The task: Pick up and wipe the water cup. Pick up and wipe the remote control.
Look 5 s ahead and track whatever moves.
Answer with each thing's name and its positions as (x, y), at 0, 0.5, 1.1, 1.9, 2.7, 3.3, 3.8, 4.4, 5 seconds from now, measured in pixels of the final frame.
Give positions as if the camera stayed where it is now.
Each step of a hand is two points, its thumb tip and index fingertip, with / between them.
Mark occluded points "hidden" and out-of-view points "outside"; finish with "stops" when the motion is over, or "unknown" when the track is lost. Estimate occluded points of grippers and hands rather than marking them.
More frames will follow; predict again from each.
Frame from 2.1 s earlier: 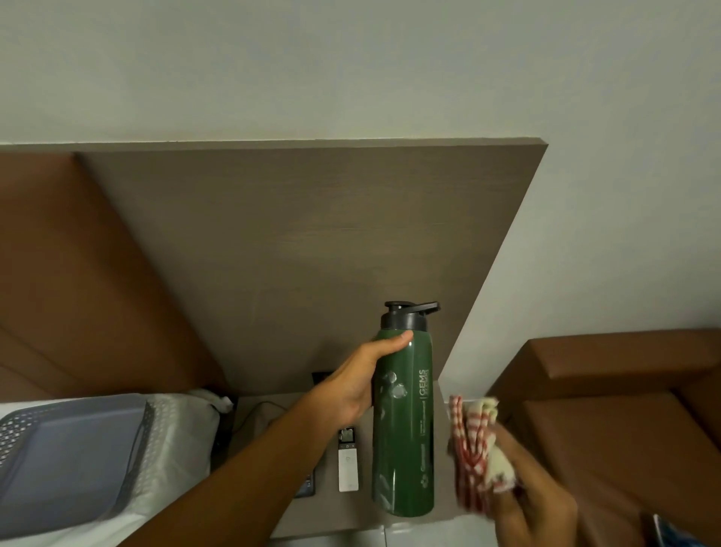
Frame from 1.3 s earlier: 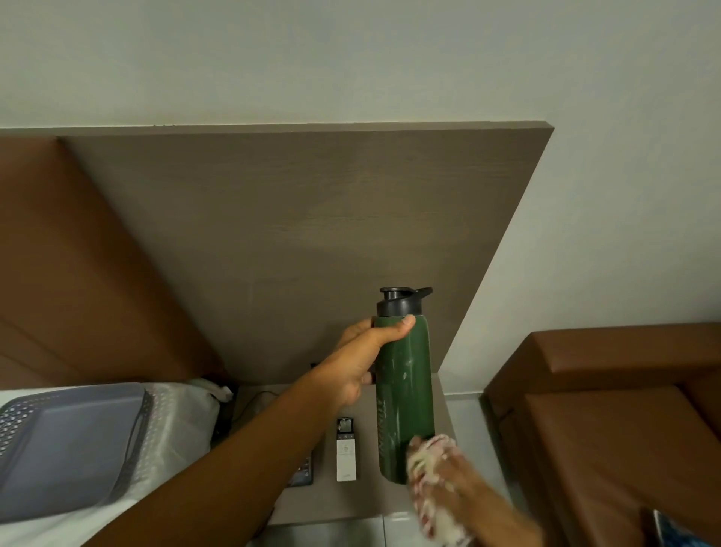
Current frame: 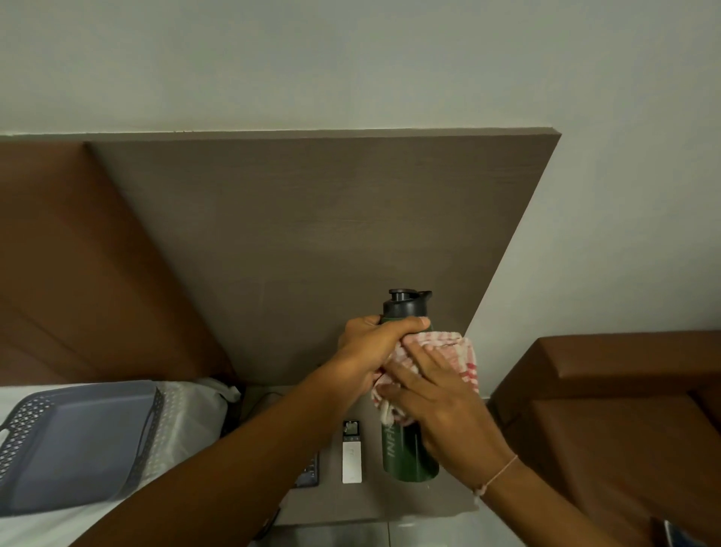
red and white checked cloth: (434, 361) (423, 437) (423, 446) (421, 446) (473, 478) (466, 474) (461, 471) (445, 477) (425, 409)
green water bottle with black lid: (408, 389) (388, 362) (385, 350) (381, 356) (411, 408) (411, 418) (408, 424) stops
white remote control: (351, 452) (351, 452) (351, 452) (351, 452) (351, 452) (351, 452) (351, 452) (352, 445) (353, 424)
left hand: (435, 327)/(417, 332) (394, 304)/(385, 308) (377, 289)/(374, 296) (368, 300)/(376, 307) (427, 412)/(406, 391) (428, 429)/(409, 403) (425, 436)/(406, 405) (365, 456)/(341, 446) (342, 404)/(369, 420)
right hand: (403, 444)/(379, 394) (442, 478)/(408, 422) (411, 515)/(396, 455) (420, 492)/(402, 451) (490, 462)/(494, 450) (484, 458)/(482, 451) (479, 455)/(479, 447) (459, 458)/(459, 451) (436, 400)/(432, 383)

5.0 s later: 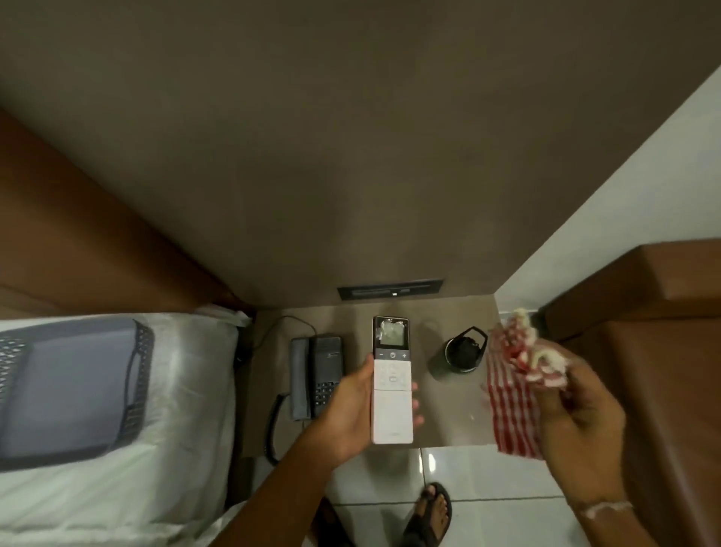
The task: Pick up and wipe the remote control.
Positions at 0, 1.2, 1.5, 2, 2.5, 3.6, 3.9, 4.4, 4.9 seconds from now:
red and white checked cloth: (518, 383) (323, 344) (312, 521) (311, 351) (335, 330) (507, 434) (492, 423) (488, 420) (398, 430)
white remote control: (392, 380) (330, 358) (309, 338) (321, 370) (327, 376) (387, 378) (389, 378) (389, 378) (381, 375)
left hand: (375, 355)/(413, 374) (304, 337)/(362, 335) (274, 308)/(343, 323) (305, 349)/(362, 348) (290, 343)/(353, 353) (378, 366)/(385, 379) (382, 367)/(385, 375) (378, 365)/(380, 376) (300, 377)/(304, 361)
right hand: (536, 369)/(534, 345) (319, 456)/(275, 390) outside (274, 451)/(221, 396) (367, 383)/(325, 314) (522, 414)/(531, 405) (511, 407)/(516, 400) (508, 404)/(509, 398) (411, 413)/(424, 396)

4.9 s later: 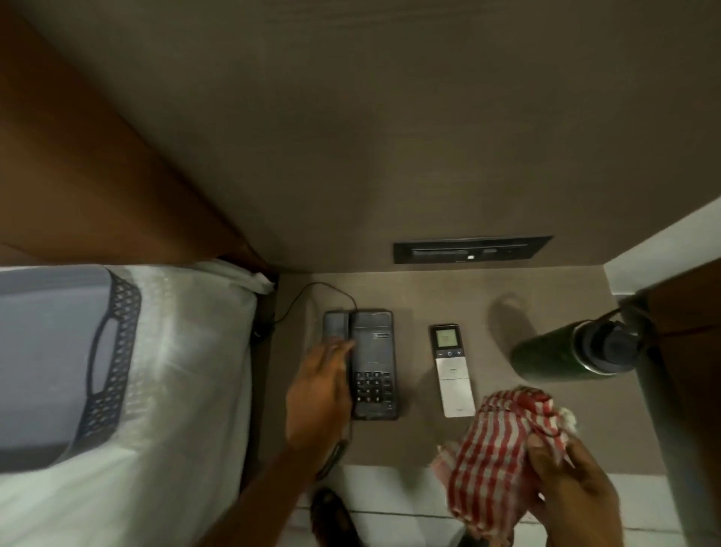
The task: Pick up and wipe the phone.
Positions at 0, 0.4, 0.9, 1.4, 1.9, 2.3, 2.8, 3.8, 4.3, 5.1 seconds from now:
red and white checked cloth: (501, 460) (390, 395) (336, 302) (343, 373) (339, 345) (356, 347) (344, 379) (338, 326) (354, 426) (386, 342)
left hand: (342, 364)/(347, 342) (315, 353)/(305, 319) (324, 357)/(311, 321) (325, 363)/(310, 321) (324, 360)/(309, 320) (320, 363)/(307, 318) (323, 361)/(307, 317) (323, 361)/(305, 321) (323, 362)/(303, 323) (328, 367)/(311, 325)
right hand: (526, 437)/(542, 408) (401, 389)/(395, 365) (353, 318)/(340, 289) (337, 420)/(320, 392) (357, 361)/(346, 335) (364, 385)/(337, 356) (372, 397)/(349, 369) (363, 352)/(343, 318) (356, 484)/(324, 453) (392, 380)/(364, 347)

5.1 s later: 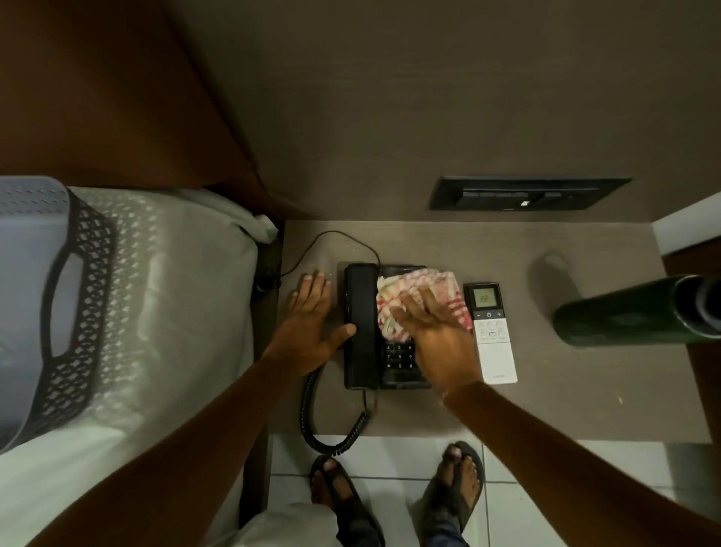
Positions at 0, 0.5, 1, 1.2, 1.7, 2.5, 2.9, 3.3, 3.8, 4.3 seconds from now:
red and white checked cloth: (422, 300) (413, 389) (421, 326) (428, 389) (418, 332) (425, 413) (420, 272) (428, 267) (425, 379) (430, 261)
left hand: (352, 327)/(328, 279) (351, 329)/(322, 289) stops
right hand: (427, 342)/(396, 305) (434, 429)/(412, 388) (419, 377)/(394, 334) (429, 453)/(395, 412) (406, 376)/(383, 338) (414, 451)/(390, 409) (416, 299)/(388, 260) (449, 301)/(429, 263) (424, 432)/(398, 379) (425, 299)/(403, 259)

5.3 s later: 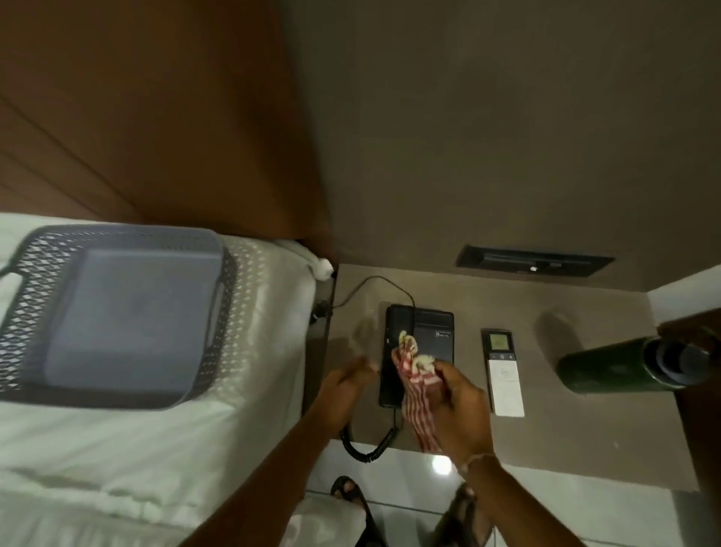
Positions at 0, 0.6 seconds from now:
red and white checked cloth: (418, 389) (153, 323)
left hand: (373, 369)/(377, 374) (133, 337)/(140, 327)
right hand: (420, 376)/(415, 367) (183, 289)/(192, 273)

